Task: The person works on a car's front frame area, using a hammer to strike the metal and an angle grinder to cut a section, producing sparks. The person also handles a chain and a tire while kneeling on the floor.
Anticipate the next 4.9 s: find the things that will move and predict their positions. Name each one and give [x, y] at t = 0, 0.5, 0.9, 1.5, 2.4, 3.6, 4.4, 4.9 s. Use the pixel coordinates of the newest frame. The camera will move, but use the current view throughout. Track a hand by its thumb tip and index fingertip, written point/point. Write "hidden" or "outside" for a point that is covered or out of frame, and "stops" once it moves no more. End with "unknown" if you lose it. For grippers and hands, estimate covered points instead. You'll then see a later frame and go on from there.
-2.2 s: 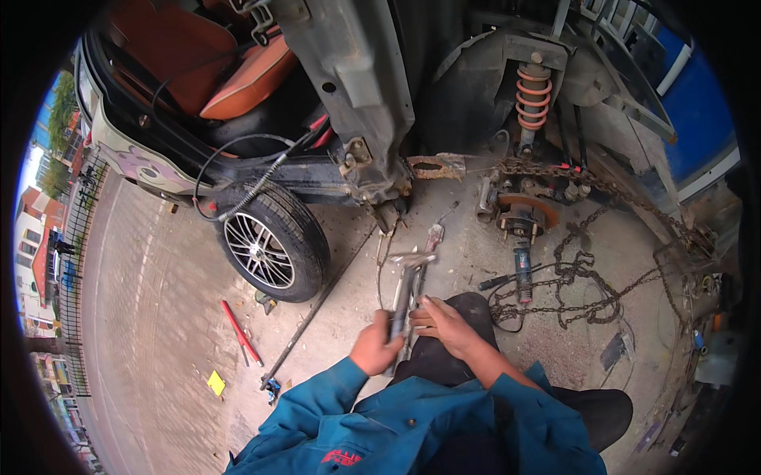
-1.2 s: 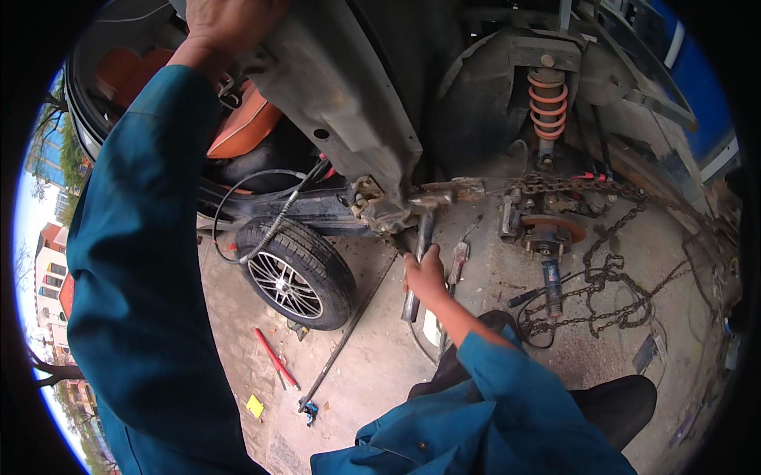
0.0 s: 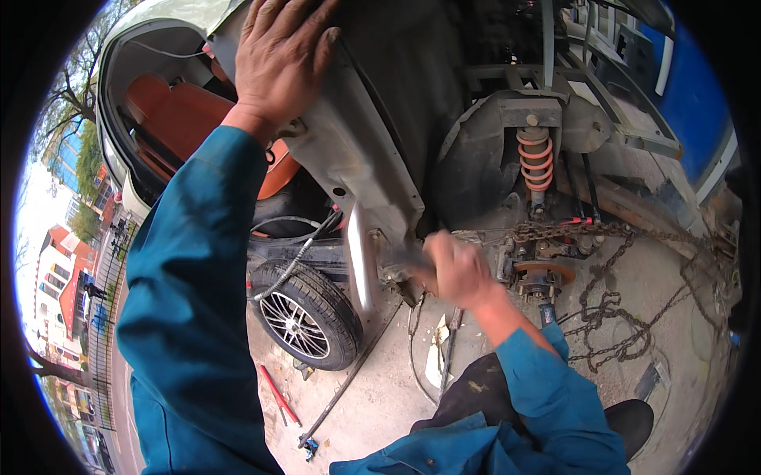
metal-handled hammer: [398, 255] [408, 205] [495, 175] [483, 151] [436, 146] [415, 110] [444, 129] [494, 161]
left hand: [334, 30]/outside [332, 31]/outside [328, 27]/outside [326, 29]/outside [331, 32]/outside [253, 21]/outside stops
right hand: [410, 262]/[426, 246] [410, 224]/[438, 216] [493, 157]/[477, 180] [499, 116]/[474, 143] [432, 111]/[415, 156] [420, 76]/[398, 116] [445, 91]/[429, 131] [504, 134]/[486, 162]

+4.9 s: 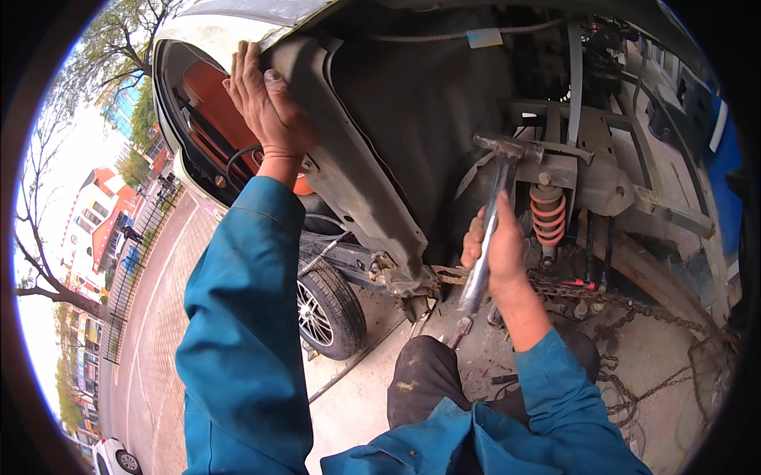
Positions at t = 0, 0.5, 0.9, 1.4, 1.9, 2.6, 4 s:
metal-handled hammer: [492, 216] [448, 254] [492, 221] [484, 234] [477, 240] [452, 286] [436, 274]
left hand: [275, 73]/[258, 41] [273, 73]/[254, 43] [264, 71]/[249, 41] [260, 77]/[249, 47] [250, 75]/[238, 46] [254, 81]/[245, 50] [283, 85]/[268, 48]
right hand: [508, 191]/[485, 216] [442, 238]/[439, 266] [496, 214]/[479, 232] [482, 225]/[470, 249] [480, 232]/[469, 254] [449, 275]/[443, 300] [430, 262]/[424, 286]

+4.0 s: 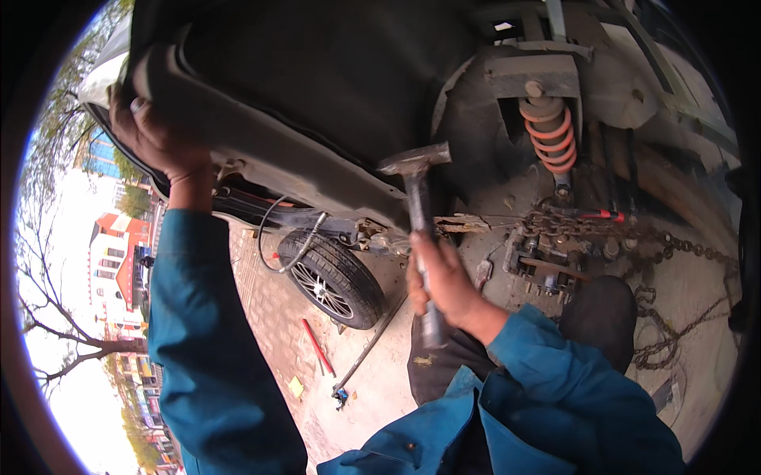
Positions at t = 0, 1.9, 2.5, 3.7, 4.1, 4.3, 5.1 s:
metal-handled hammer: [423, 237] [416, 176] [395, 204] [443, 238] [448, 245] [467, 225] [439, 253]
left hand: [163, 101]/[133, 76] [155, 92]/[128, 75] [155, 92]/[128, 74] [147, 97]/[126, 78] [159, 89]/[138, 75] [152, 98]/[134, 81] [165, 98]/[135, 93]
right hand: [412, 226]/[413, 254] [397, 179]/[393, 217] [384, 197]/[391, 226] [436, 234]/[440, 257] [432, 240]/[438, 264] [454, 219]/[452, 241] [428, 251]/[429, 266]

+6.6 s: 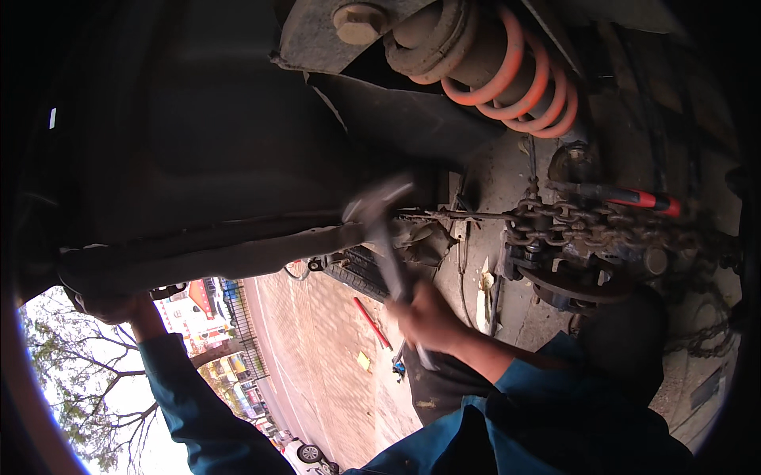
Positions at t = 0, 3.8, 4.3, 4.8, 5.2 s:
rusty hoist chain: [702, 338] [696, 310] [707, 351] [709, 317] [703, 321]
right hand: [390, 292]/[394, 298] [705, 291]/[710, 287] unknown

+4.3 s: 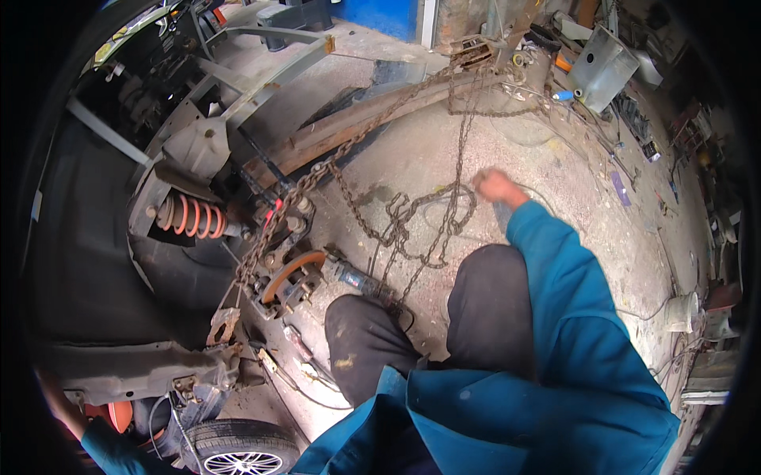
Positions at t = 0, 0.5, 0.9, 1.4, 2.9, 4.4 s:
rusty hoist chain: [449, 211] [453, 212] [448, 217] [442, 194] [454, 157] [451, 137]
right hand: [472, 182]/[475, 189] [445, 206]/[454, 210] [441, 225]/[443, 228] [439, 230]/[441, 229] [464, 111]/[466, 112] [448, 93]/[445, 95]

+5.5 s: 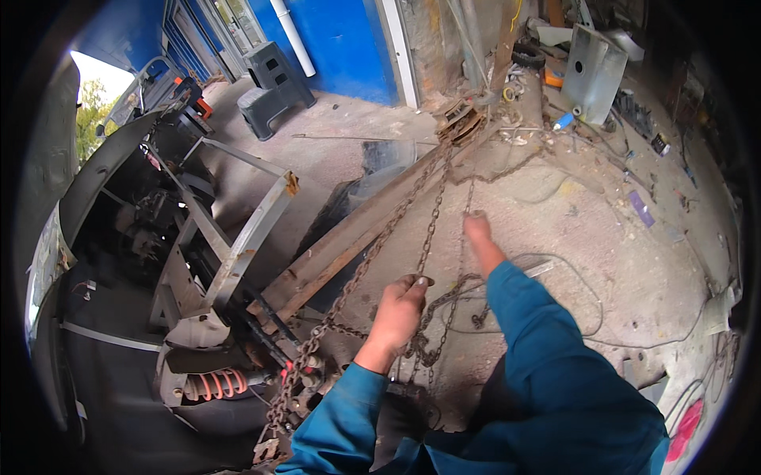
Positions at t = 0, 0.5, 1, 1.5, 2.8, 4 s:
rusty hoist chain: [428, 267] [426, 298] [427, 282] [442, 300] [436, 292] [442, 290]
left hand: [424, 282]/[433, 291] [379, 260]/[390, 268] [386, 273]/[398, 284] [385, 272]/[395, 285] [442, 319]/[436, 325] [446, 322]/[433, 324]
right hand: [459, 213]/[474, 214] [441, 240]/[441, 245] [456, 222]/[444, 236] [495, 198]/[485, 207] [475, 233]/[461, 240] [476, 252]/[472, 264]

